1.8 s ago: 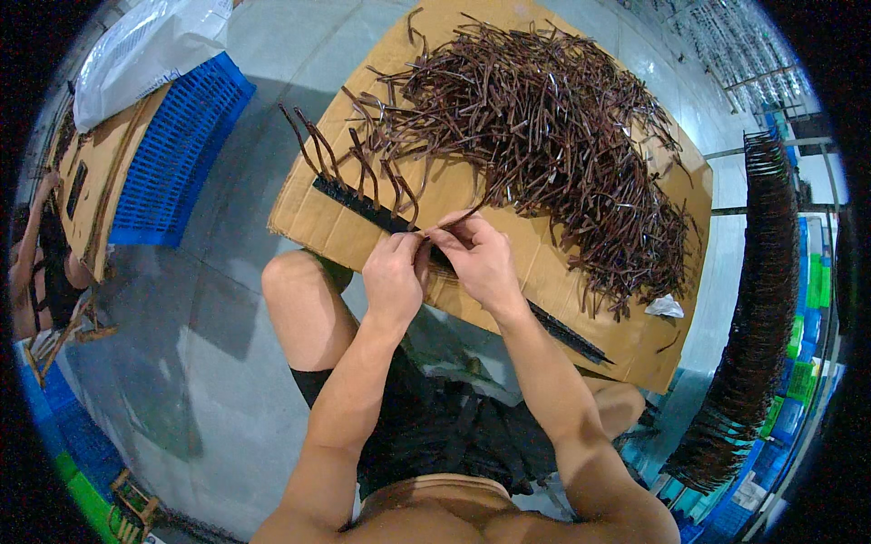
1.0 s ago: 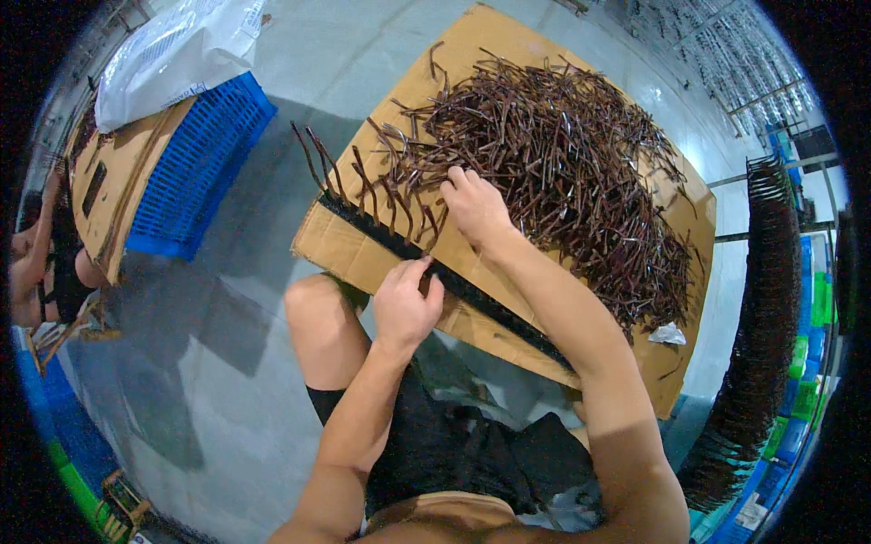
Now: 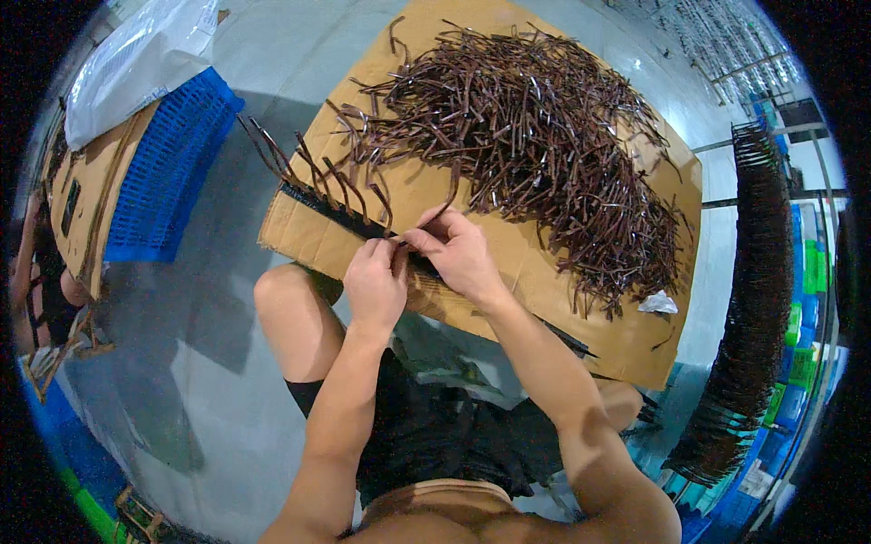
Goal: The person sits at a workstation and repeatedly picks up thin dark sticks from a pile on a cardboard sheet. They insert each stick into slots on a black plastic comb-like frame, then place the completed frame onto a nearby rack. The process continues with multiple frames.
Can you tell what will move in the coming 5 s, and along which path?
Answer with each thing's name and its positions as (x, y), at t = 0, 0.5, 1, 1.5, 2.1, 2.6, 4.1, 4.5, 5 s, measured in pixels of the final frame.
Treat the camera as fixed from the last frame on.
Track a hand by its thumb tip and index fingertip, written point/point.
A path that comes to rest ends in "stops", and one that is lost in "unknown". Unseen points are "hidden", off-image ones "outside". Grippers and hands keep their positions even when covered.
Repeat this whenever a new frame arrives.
black comb-like frame: (422, 264) (418, 257) (422, 260) (423, 263) (398, 251) (399, 250) (398, 257) (408, 263) (405, 264)
thin dark brown stick: (382, 201) (374, 196) (378, 197) (379, 191) (345, 193) (351, 188) (340, 186) stops
thin dark brown stick: (444, 207) (392, 209) (395, 203) (397, 200) (365, 203) (370, 198) (359, 198) stops
thin dark brown stick: hidden hidden hidden (453, 212) (385, 214) (391, 214) (378, 210) (378, 202) (375, 201)
thin dark brown stick: hidden hidden hidden hidden hidden hidden (423, 209) (465, 233) (443, 216)
left hand: (400, 249)/(395, 246) (395, 246)/(385, 242) (412, 248)/(404, 242) (409, 248)/(404, 244) (387, 242)/(382, 237) (387, 242)/(382, 239) (380, 239)/(370, 236) (396, 253)/(385, 245) (390, 257)/(385, 246)
right hand: (408, 232)/(415, 223) (458, 206)/(458, 197) (513, 200)/(507, 191) (421, 231)/(423, 226) (399, 183)/(398, 176) (384, 193)/(384, 184) (436, 228)/(445, 227) (455, 243)/(452, 243) (408, 239)/(409, 233)

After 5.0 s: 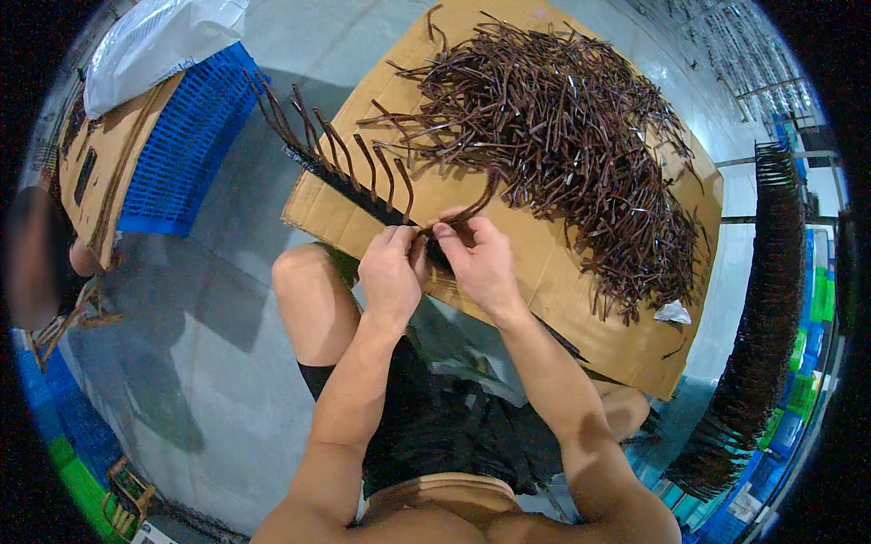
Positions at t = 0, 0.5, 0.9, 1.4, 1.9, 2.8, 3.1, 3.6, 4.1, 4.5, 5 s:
black comb-like frame: (433, 250) (443, 255) (438, 255) (428, 245) (435, 251) (436, 250) (423, 246) (421, 247) (401, 224) (395, 217) (402, 225)
thin dark brown stick: (369, 160) (386, 172) (378, 174) (360, 170) (370, 161) (376, 165) (353, 163) (356, 154) (377, 158) stops
thin dark brown stick: (388, 174) (405, 183) (397, 184) (377, 184) (387, 178) (393, 181) (369, 175) (370, 168) (394, 171) stops
thin dark brown stick: (407, 185) (424, 199) (414, 199) (380, 193) hidden hidden hidden hidden hidden hidden hidden
thin dark brown stick: (476, 205) (491, 207) (491, 217) (405, 200) (417, 195) (423, 201) (398, 193) (400, 185) (425, 187) stops
thin dark brown stick: hidden hidden hidden hidden hidden hidden hidden hidden (453, 218) (437, 226) (434, 200)
left hand: (418, 242)/(414, 231) (432, 250)/(425, 238) (431, 251)/(429, 243) (413, 234)/(401, 236) (432, 239)/(420, 234) (432, 241)/(422, 238) (415, 234)/(407, 227) (415, 232)/(405, 226) (423, 241)/(417, 235) (421, 241)/(416, 238) (437, 254)/(430, 240)
right hand: (440, 225)/(441, 219) (453, 232)/(455, 228) (451, 237)/(452, 234) (516, 193)/(504, 176) (528, 188)/(513, 173) (434, 191)/(445, 171) (478, 162)/(495, 151) (451, 219)/(467, 233) (450, 216)/(448, 216) (427, 236)/(432, 226) (454, 234)/(456, 231)

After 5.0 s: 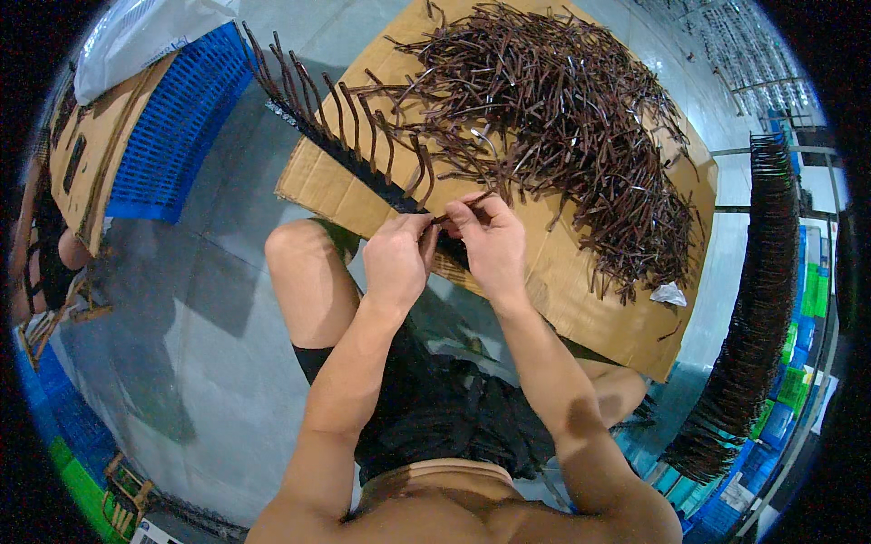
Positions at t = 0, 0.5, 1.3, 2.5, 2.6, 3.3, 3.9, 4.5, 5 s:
black comb-like frame: (397, 199) (396, 198) (397, 200) (384, 180) (385, 184) (382, 181) (385, 190) (387, 194) (396, 204)
thin dark brown stick: (430, 174) (417, 175) (402, 161) hidden hidden hidden hidden hidden hidden
thin dark brown stick: (471, 203) (473, 197) (425, 174) hidden hidden hidden hidden hidden hidden
thin dark brown stick: hidden hidden (476, 193) (476, 187) (477, 187) (467, 203) (464, 196) (418, 175) (416, 177)
left hand: (433, 229)/(427, 214) (428, 231)/(427, 223) (431, 228)/(425, 217) (441, 226)/(430, 220) (442, 225)/(430, 219) (438, 221)/(426, 214) (420, 226)/(416, 215) (413, 222)/(404, 220) (438, 236)/(429, 228)
right hand: (451, 207)/(453, 205) (440, 217)/(445, 212) (458, 200)/(458, 198) (473, 192)/(474, 189) (472, 189)/(474, 186) (455, 206)/(455, 203) (434, 210)/(435, 206) (437, 203)/(439, 194) (496, 196)/(493, 187)

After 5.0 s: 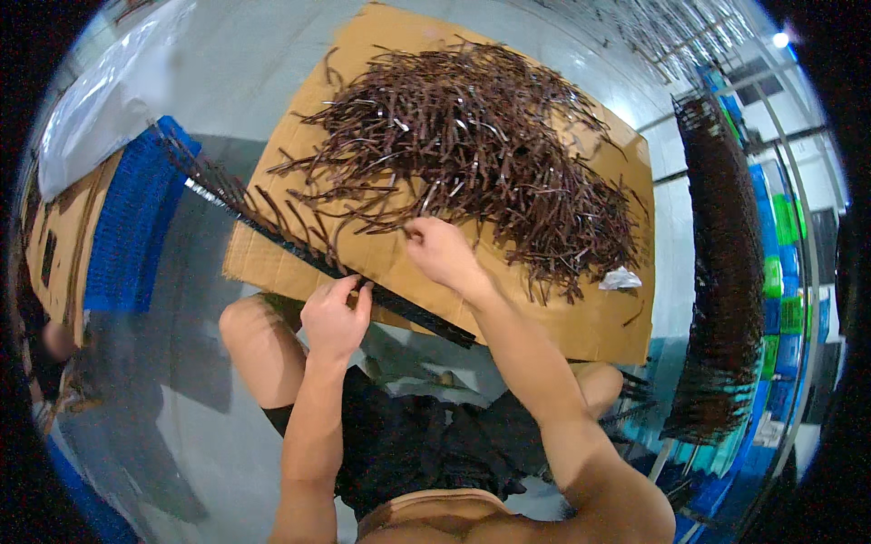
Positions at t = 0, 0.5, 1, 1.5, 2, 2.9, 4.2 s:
black comb-like frame: (324, 265) (320, 257) (314, 257) (316, 262) (315, 259) (314, 247) (314, 240)
thin dark brown stick: hidden hidden hidden (443, 167) (420, 193) (405, 240) (402, 241)
left hand: (366, 286)/(357, 281) (379, 284)/(368, 286) (371, 281)/(362, 276) (363, 286)/(353, 280) (367, 284)/(356, 280) (380, 281)/(372, 277) (381, 275)/(370, 273)
right hand: (415, 237)/(412, 229) (412, 221)/(413, 211) (435, 170)/(438, 159) (436, 169)/(441, 156) (416, 188)/(419, 187) (402, 241)/(403, 234) (417, 251)/(415, 239)

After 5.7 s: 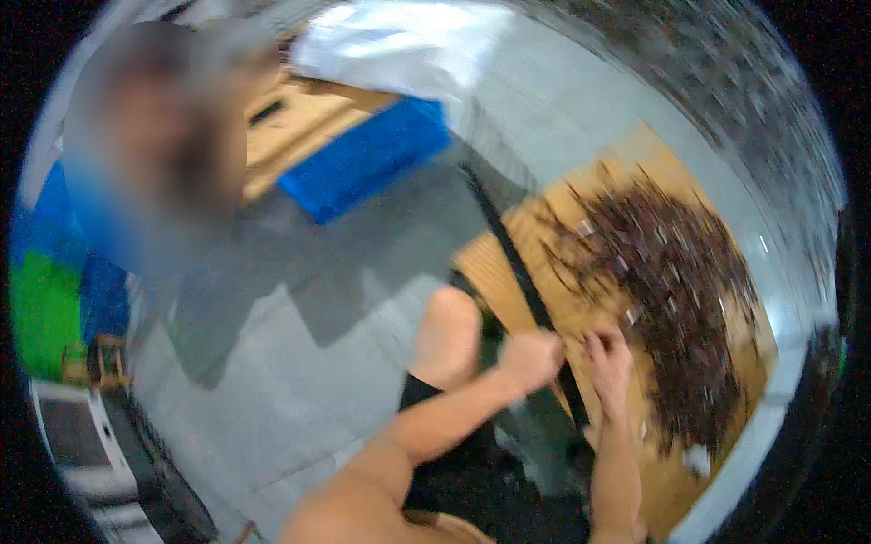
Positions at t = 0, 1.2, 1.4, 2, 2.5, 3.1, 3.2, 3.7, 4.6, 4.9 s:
black comb-like frame: (528, 290) (528, 295) (519, 293) (516, 278) (528, 289) (516, 279) (517, 279) (516, 279) (518, 274) (516, 271)
thin dark brown stick: hidden (602, 306) (602, 306) (589, 338) hidden hidden hidden hidden hidden hidden
thin dark brown stick: hidden hidden hidden hidden hidden (595, 349) (596, 349) (576, 337) (588, 328) (588, 329)
left hand: (559, 351)/(551, 350) (549, 347)/(545, 343) (551, 351)/(548, 344) (538, 356)/(545, 342) (551, 351)/(544, 347) (550, 356)/(550, 351) (550, 357)/(550, 352) (549, 350)/(540, 349) (562, 366)/(560, 354) (559, 364)/(558, 355)
right hand: (592, 333)/(596, 329) (609, 330)/(606, 319) (610, 331)/(612, 324) (565, 346)/(567, 341) (588, 314)/(593, 307) (570, 356)/(577, 350) (569, 357)/(576, 350) (609, 331)/(607, 313) (581, 356)/(586, 350) (572, 359)/(578, 350)

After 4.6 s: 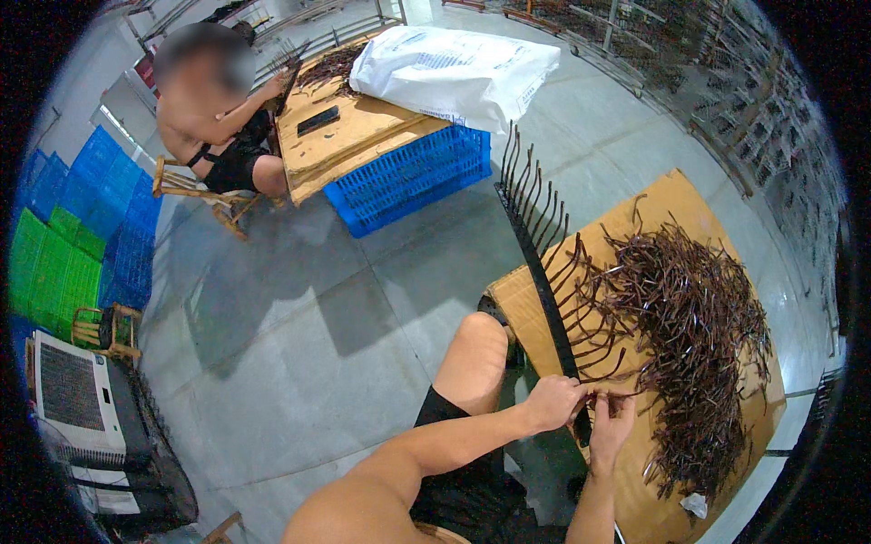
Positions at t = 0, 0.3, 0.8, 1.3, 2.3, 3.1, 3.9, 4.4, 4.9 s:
thin dark brown stick: hidden hidden hidden (627, 403) (584, 397) (577, 368) (589, 363) (580, 357) hidden
thin dark brown stick: hidden hidden hidden hidden hidden hidden (624, 405) (611, 403) (585, 380)
left hand: (580, 405)/(580, 393) (578, 403)/(578, 395) (586, 406)/(577, 401) (579, 410)/(570, 409) (568, 404)/(567, 397) (574, 408)/(572, 398) (578, 403)/(580, 396) (574, 402)/(576, 396) (577, 411)/(575, 403)
right hand: (599, 397)/(605, 392) (591, 399)/(598, 391) (622, 392)/(624, 374) (620, 395)/(623, 389) (577, 404)/(583, 395) (655, 387)/(658, 371) (603, 401)/(601, 400) (591, 402)/(592, 399) (632, 389)/(637, 375)

